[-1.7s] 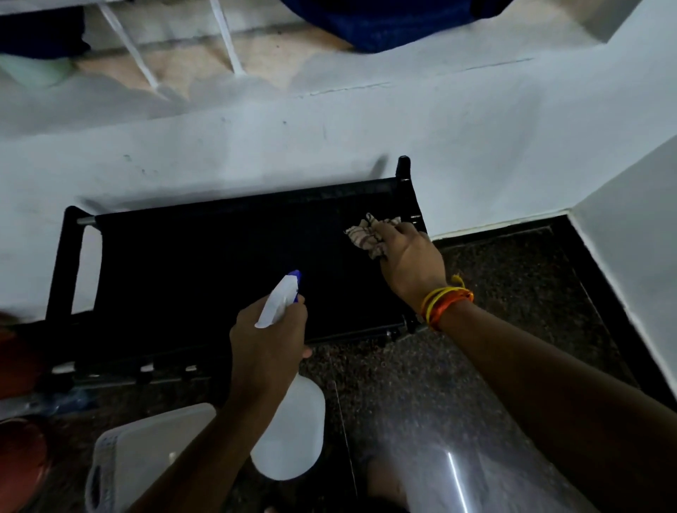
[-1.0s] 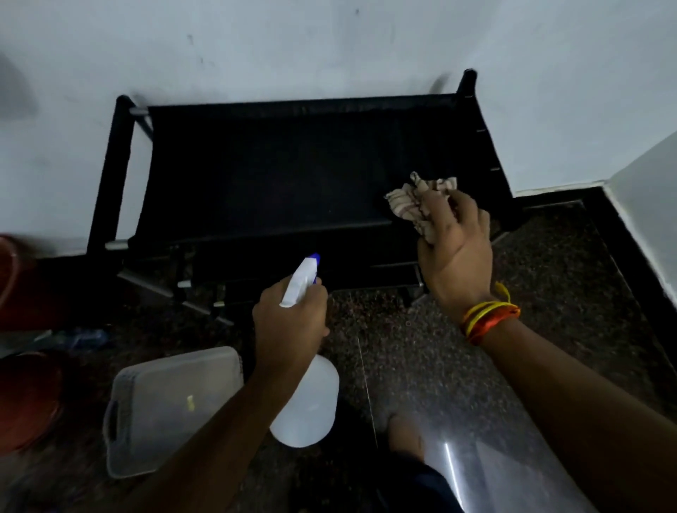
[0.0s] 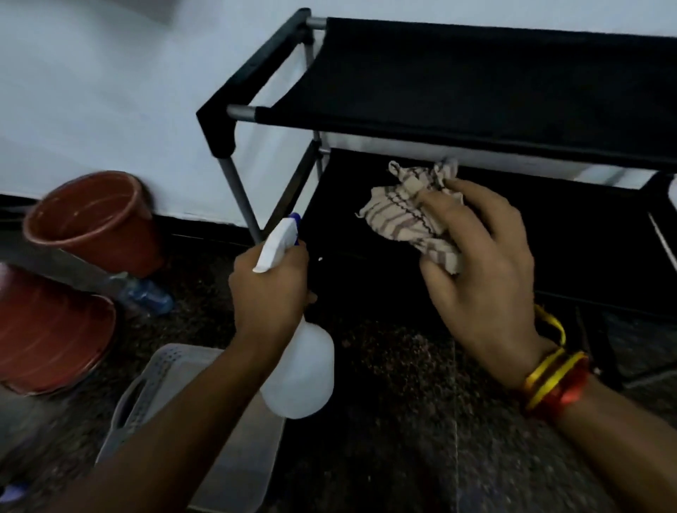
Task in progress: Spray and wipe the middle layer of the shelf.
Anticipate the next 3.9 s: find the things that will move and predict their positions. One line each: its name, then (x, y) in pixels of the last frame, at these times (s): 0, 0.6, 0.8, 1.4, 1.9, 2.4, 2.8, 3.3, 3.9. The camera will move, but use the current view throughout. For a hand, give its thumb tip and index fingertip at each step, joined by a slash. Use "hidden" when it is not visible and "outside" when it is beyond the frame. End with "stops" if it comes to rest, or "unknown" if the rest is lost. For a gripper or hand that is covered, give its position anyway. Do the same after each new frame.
white spray bottle with blue nozzle: (300, 349) (285, 328) (288, 305) (292, 304) (271, 352) (270, 342) (261, 339) (267, 368) (270, 351)
beige checked cloth: (410, 209) (366, 214) (370, 212) (378, 200) (277, 208) (295, 170) (301, 157) (271, 234) (302, 157)
left hand: (298, 250)/(311, 260) (280, 213)/(293, 226) (282, 196)/(296, 195) (279, 174)/(292, 192) (253, 238)/(262, 264) (258, 247)/(261, 273) (257, 244)/(253, 270) (253, 263)/(255, 292) (258, 267)/(247, 290)
right hand: (433, 247)/(432, 190) (379, 227)/(373, 189) (383, 226)/(377, 189) (394, 213)/(383, 180) (291, 221)/(266, 199) (309, 169)/(289, 158) (316, 157)/(300, 145) (287, 231)/(262, 230) (318, 159)/(302, 145)

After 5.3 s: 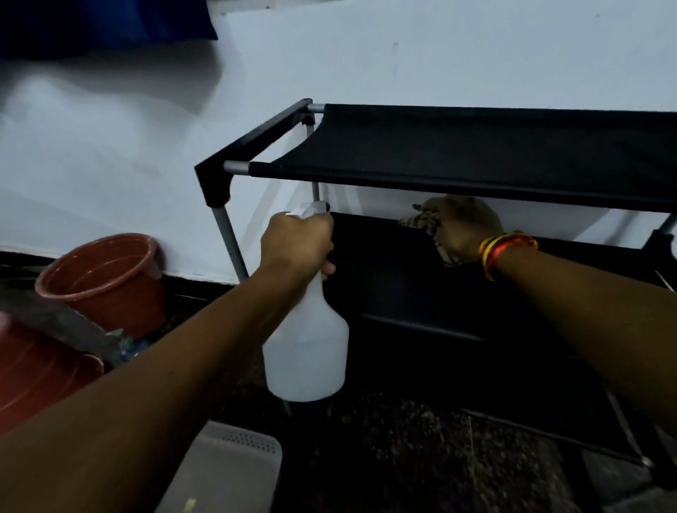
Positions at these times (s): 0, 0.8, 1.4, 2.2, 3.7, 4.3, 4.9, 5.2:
white spray bottle with blue nozzle: (308, 323) (466, 330) (428, 355) (314, 321) (331, 326) (385, 340) (422, 354) (510, 378)
beige checked cloth: (425, 223) (634, 241) (591, 235) (375, 217) (400, 219) (540, 234) (615, 243) outside
left hand: (324, 217)/(332, 229) (512, 231)/(514, 243) (468, 251)/(472, 252) (333, 231)/(338, 229) (354, 239)/(364, 245) (421, 246)/(427, 249) (468, 257)/(472, 260) (577, 282)/(592, 280)
right hand: (429, 216)/(424, 203) (619, 229)/(615, 231) (601, 236)/(611, 229) (381, 212)/(387, 209) (411, 220)/(417, 205) (553, 241)/(556, 231) (618, 244)/(625, 248) outside

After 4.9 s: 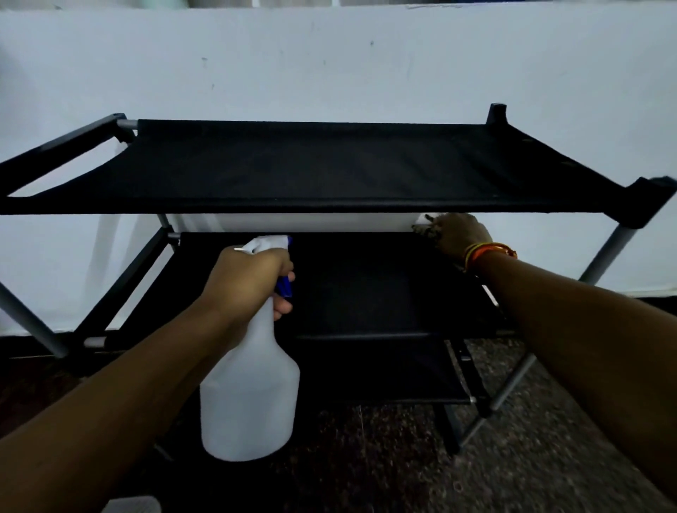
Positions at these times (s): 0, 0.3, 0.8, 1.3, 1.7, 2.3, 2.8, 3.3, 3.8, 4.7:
white spray bottle with blue nozzle: (254, 368) (332, 370) (410, 352) (407, 377) (368, 382) (377, 402) (371, 385) (362, 402) (334, 457) (129, 512)
beige checked cloth: (428, 230) (471, 246) (505, 234) (479, 266) (467, 244) (491, 279) (471, 259) (500, 298) (467, 313) (237, 329)
left hand: (286, 266)/(296, 266) (373, 273)/(385, 269) (449, 263)/(458, 268) (442, 287)/(454, 273) (409, 287)/(423, 289) (423, 298)/(436, 287) (413, 288)/(424, 284) (404, 298)/(418, 289) (379, 345)/(395, 324) (150, 381)/(169, 378)
right hand: (429, 231)/(437, 232) (473, 236)/(488, 234) (488, 231)/(495, 214) (487, 258)/(492, 267) (468, 230)/(465, 234) (494, 265)/(496, 268) (465, 237)/(473, 242) (486, 265)/(491, 267) (494, 321)/(482, 301) (239, 360)/(238, 327)

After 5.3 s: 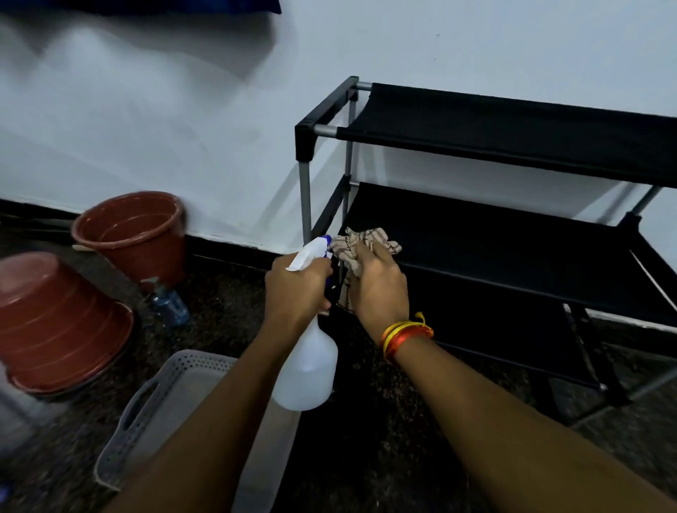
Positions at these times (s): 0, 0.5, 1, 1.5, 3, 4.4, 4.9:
white spray bottle with blue nozzle: (309, 349) (277, 354) (269, 357) (267, 351) (309, 363) (638, 416) (612, 409)
beige checked cloth: (360, 246) (330, 242) (326, 231) (309, 203) (403, 252) outside outside
left hand: (323, 267)/(330, 267) (292, 270)/(301, 269) (283, 273)/(295, 256) (276, 263)/(286, 265) (324, 273)/(336, 272) outside (651, 320)/(672, 323)
right hand: (357, 270)/(352, 251) (327, 263)/(320, 230) (325, 257)/(318, 219) (314, 205)/(324, 174) (415, 276)/(415, 258) outside outside

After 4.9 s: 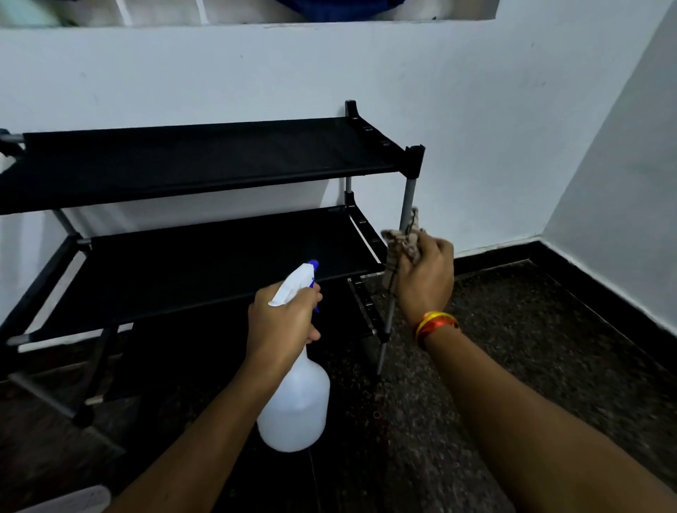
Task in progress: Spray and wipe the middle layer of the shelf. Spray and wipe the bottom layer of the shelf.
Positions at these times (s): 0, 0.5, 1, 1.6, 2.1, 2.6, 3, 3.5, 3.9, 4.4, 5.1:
white spray bottle with blue nozzle: (297, 383) (301, 385) (311, 397) (325, 409) (330, 412) (325, 425) (322, 422) (304, 451) (254, 473) (224, 483) outside
beige checked cloth: (402, 244) (399, 255) (399, 272) (394, 289) (395, 293) (388, 321) (389, 300) (386, 308) (390, 296) (373, 330) (45, 395)
left hand: (308, 294)/(321, 291) (311, 300)/(325, 294) (327, 314)/(337, 311) (340, 336)/(348, 332) (344, 343)/(350, 347) (336, 353)/(340, 359) (334, 348)/(339, 357) (317, 372)/(323, 378) (264, 383)/(272, 389) (226, 392)/(235, 391) outside
right hand: (405, 248)/(411, 233) (402, 257)/(411, 245) (400, 283)/(407, 266) (393, 300)/(401, 285) (392, 304)/(399, 290) (387, 326)/(393, 315) (389, 312)/(396, 296) (389, 312)/(399, 302) (388, 302)/(399, 297) (375, 332)/(397, 324) (39, 400)/(58, 381)

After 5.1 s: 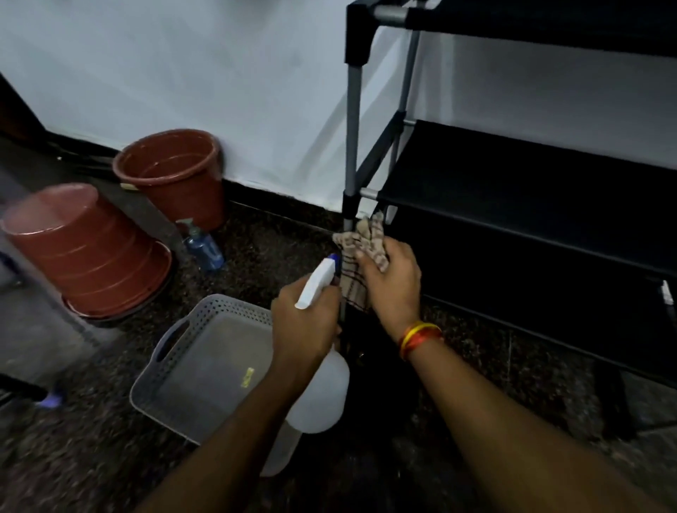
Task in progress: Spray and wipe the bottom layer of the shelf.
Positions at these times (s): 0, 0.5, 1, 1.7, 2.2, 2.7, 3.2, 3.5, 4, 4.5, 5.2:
white spray bottle with blue nozzle: (324, 376) (306, 359) (298, 367) (319, 372) (338, 371) (365, 333) (352, 348) (347, 341) (343, 336) (331, 331) (342, 339)
beige checked cloth: (361, 250) (348, 257) (344, 265) (349, 248) (401, 281) (402, 281) (358, 255) (369, 254) (363, 239) (381, 223) (357, 244)
left hand: (329, 291)/(325, 314) (315, 274)/(318, 285) (307, 285)/(310, 295) (323, 295)/(326, 305) (345, 294)/(351, 301) (373, 247)/(373, 269) (352, 263)/(358, 280) (346, 269)/(343, 285) (345, 266)/(338, 281) (328, 265)/(327, 281) (343, 270)/(339, 282)
right hand: (359, 252)/(369, 242) (344, 251)/(356, 242) (343, 261)/(354, 252) (345, 251)/(355, 239) (407, 290)/(407, 270) (406, 284)/(406, 270) (355, 259)/(349, 248) (364, 229)/(366, 237) (369, 236)/(359, 230) (374, 205)/(372, 218) (366, 245)/(353, 239)

